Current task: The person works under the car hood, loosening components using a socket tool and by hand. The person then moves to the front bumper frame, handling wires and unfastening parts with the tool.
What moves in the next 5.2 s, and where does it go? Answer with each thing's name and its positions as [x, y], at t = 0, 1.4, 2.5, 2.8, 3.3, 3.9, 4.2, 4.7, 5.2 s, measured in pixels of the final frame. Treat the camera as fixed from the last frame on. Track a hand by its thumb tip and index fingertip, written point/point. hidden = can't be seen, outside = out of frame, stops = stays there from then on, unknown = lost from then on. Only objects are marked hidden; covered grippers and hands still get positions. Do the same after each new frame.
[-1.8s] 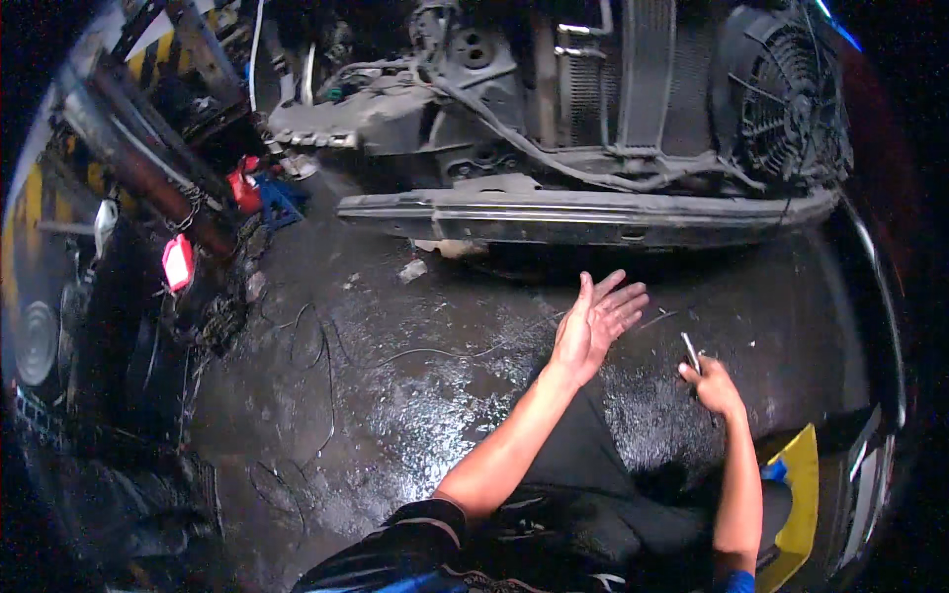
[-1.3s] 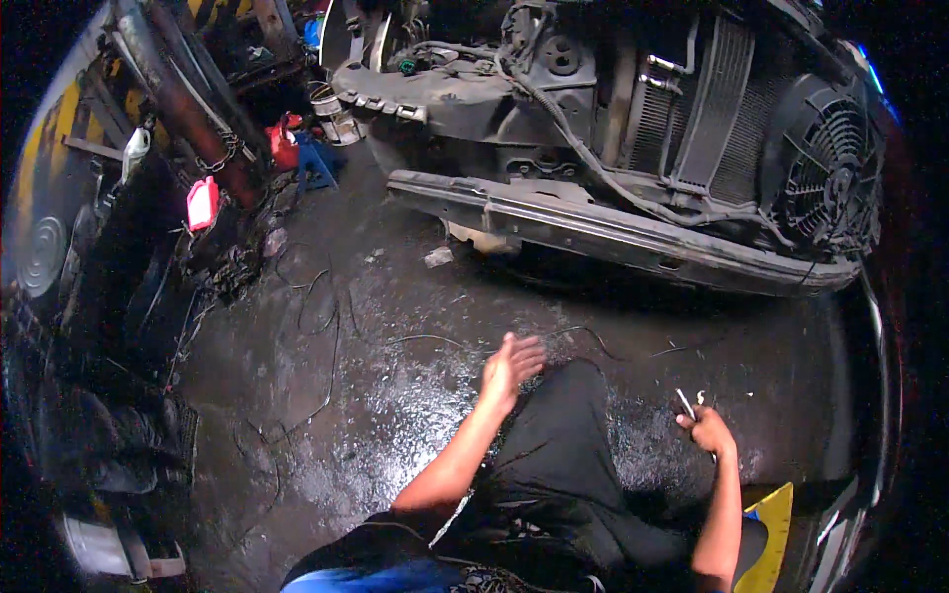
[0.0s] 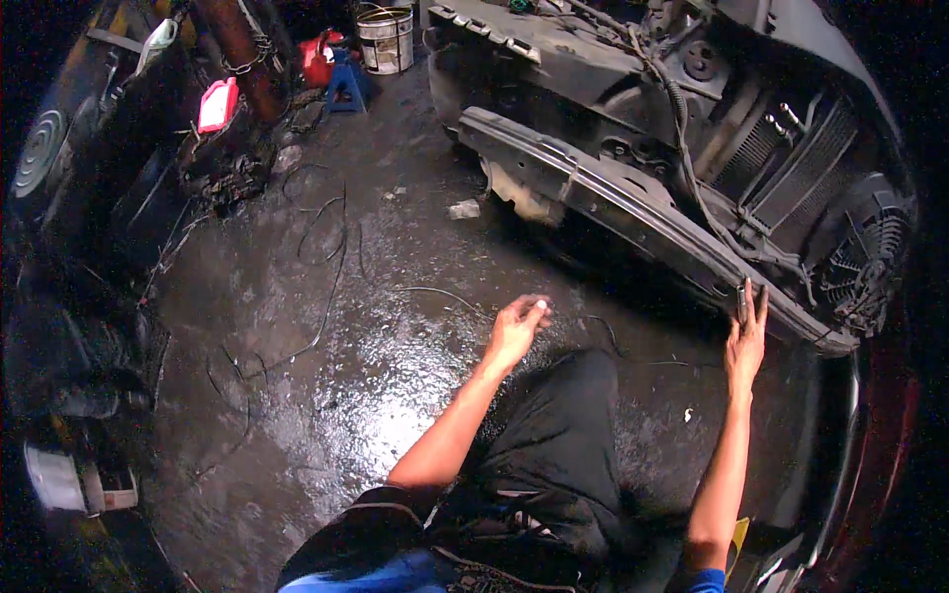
metal socket wrench: [741, 304] [737, 300] [739, 299] [738, 300] [739, 284] [734, 245] [722, 239] [718, 250] [751, 255]
left hand: [542, 305]/[546, 301] [502, 103]/[494, 106] [485, 84]/[475, 76] [459, 61]/[455, 60] [456, 57]/[448, 60] [492, 90]/[485, 87] [484, 99]/[470, 96] [480, 96]/[466, 107] [461, 104]/[469, 115]
right hand: [738, 315]/[750, 279] [729, 306]/[745, 272] [732, 307]/[746, 273] [732, 306]/[747, 272] [731, 295]/[742, 266] [736, 260]/[746, 243] [728, 253]/[736, 237] [724, 263]/[731, 244] [748, 269]/[753, 257]

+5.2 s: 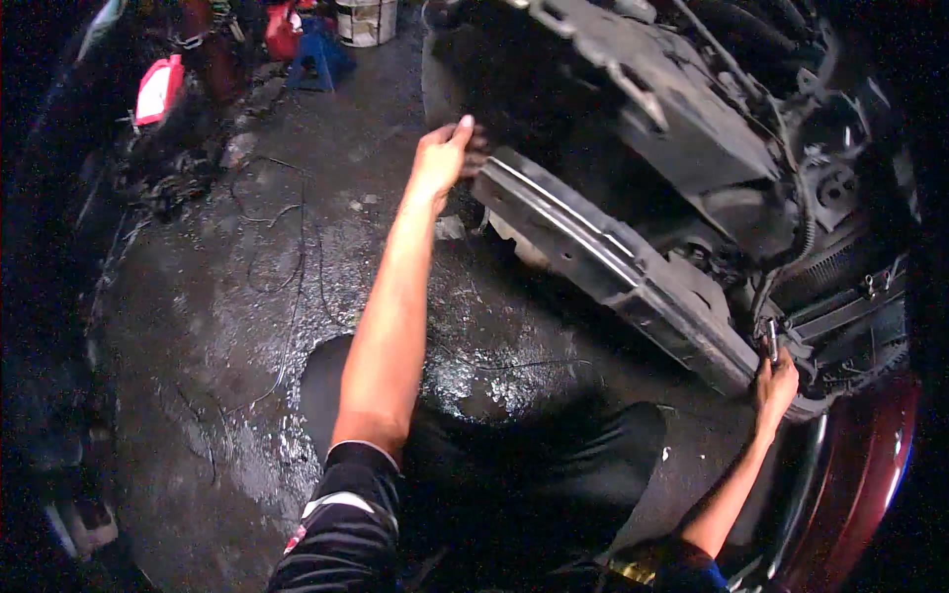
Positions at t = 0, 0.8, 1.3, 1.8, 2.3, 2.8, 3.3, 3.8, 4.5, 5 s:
metal socket wrench: [773, 345] [790, 361] [781, 362] [770, 356] [764, 361] [765, 346] [779, 356] stops
thin curved black wire: hidden hidden [522, 132] hidden hidden hidden hidden hidden hidden [485, 105]
left hand: [472, 117]/[479, 130] [539, 130]/[532, 129] [500, 105]/[503, 100] [574, 123]/[571, 113] [542, 111]/[552, 105] [541, 80]/[552, 71] [471, 127]/[464, 111] [502, 109]/[518, 112] [523, 129]/[528, 129] [476, 94]/[483, 99]

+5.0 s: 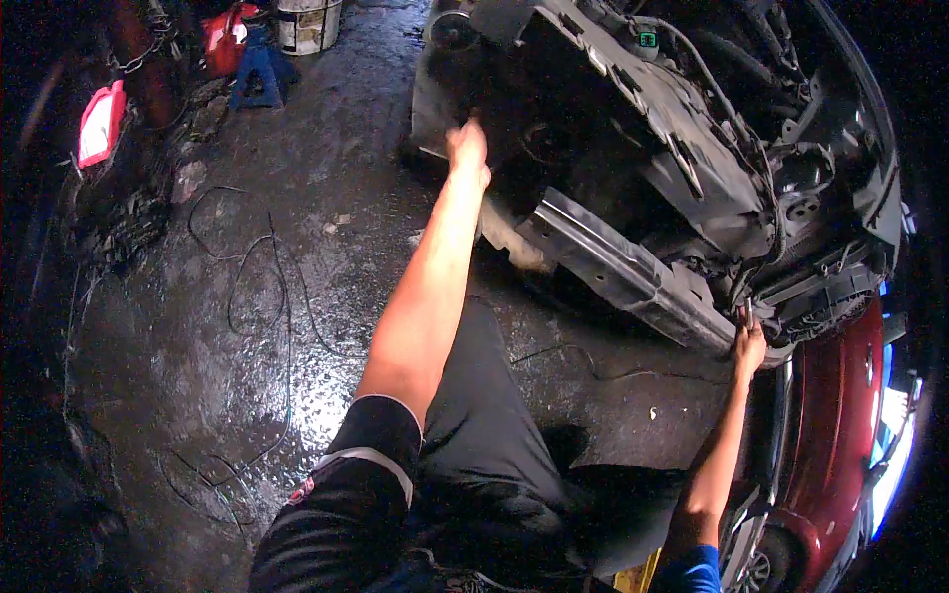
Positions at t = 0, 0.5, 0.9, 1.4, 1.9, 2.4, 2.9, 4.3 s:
thin curved black wire: [477, 122] [471, 140] hidden hidden hidden hidden hidden hidden
left hand: [472, 112]/[473, 114] [465, 114]/[471, 119] [528, 127]/[515, 128] [581, 138]/[568, 127] [550, 108]/[546, 97] [644, 31]/[644, 27] [681, 111]/[696, 78] [705, 75]/[687, 57]

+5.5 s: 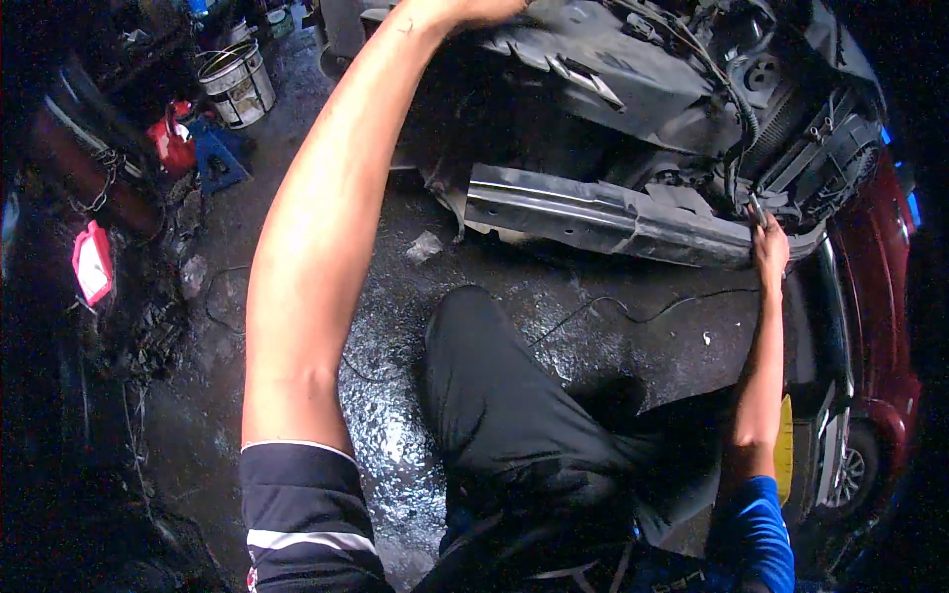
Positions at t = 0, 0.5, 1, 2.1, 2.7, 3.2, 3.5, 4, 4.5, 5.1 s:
left hand: outside outside [431, 124]/[409, 101] [454, 117]/[430, 116] [374, 79]/[369, 72] [390, 88]/[391, 88] [376, 111]/[386, 119] [386, 130]/[399, 128] [393, 133]/[400, 128] [390, 142]/[390, 138]

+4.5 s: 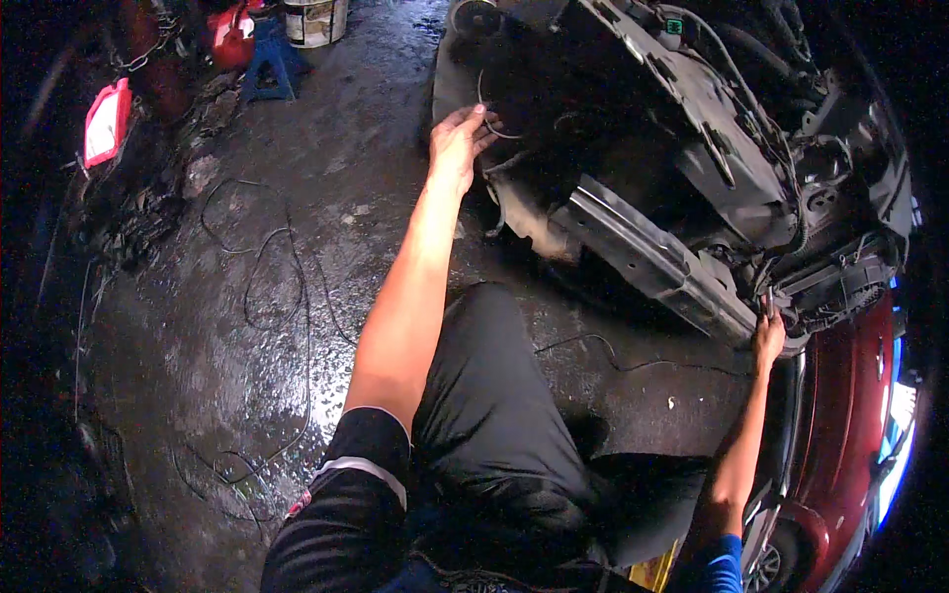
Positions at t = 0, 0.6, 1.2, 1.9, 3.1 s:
left hand: [483, 108]/[488, 106] [479, 115]/[476, 111] [484, 114]/[487, 106] [482, 111]/[486, 106] [545, 110]/[533, 110]

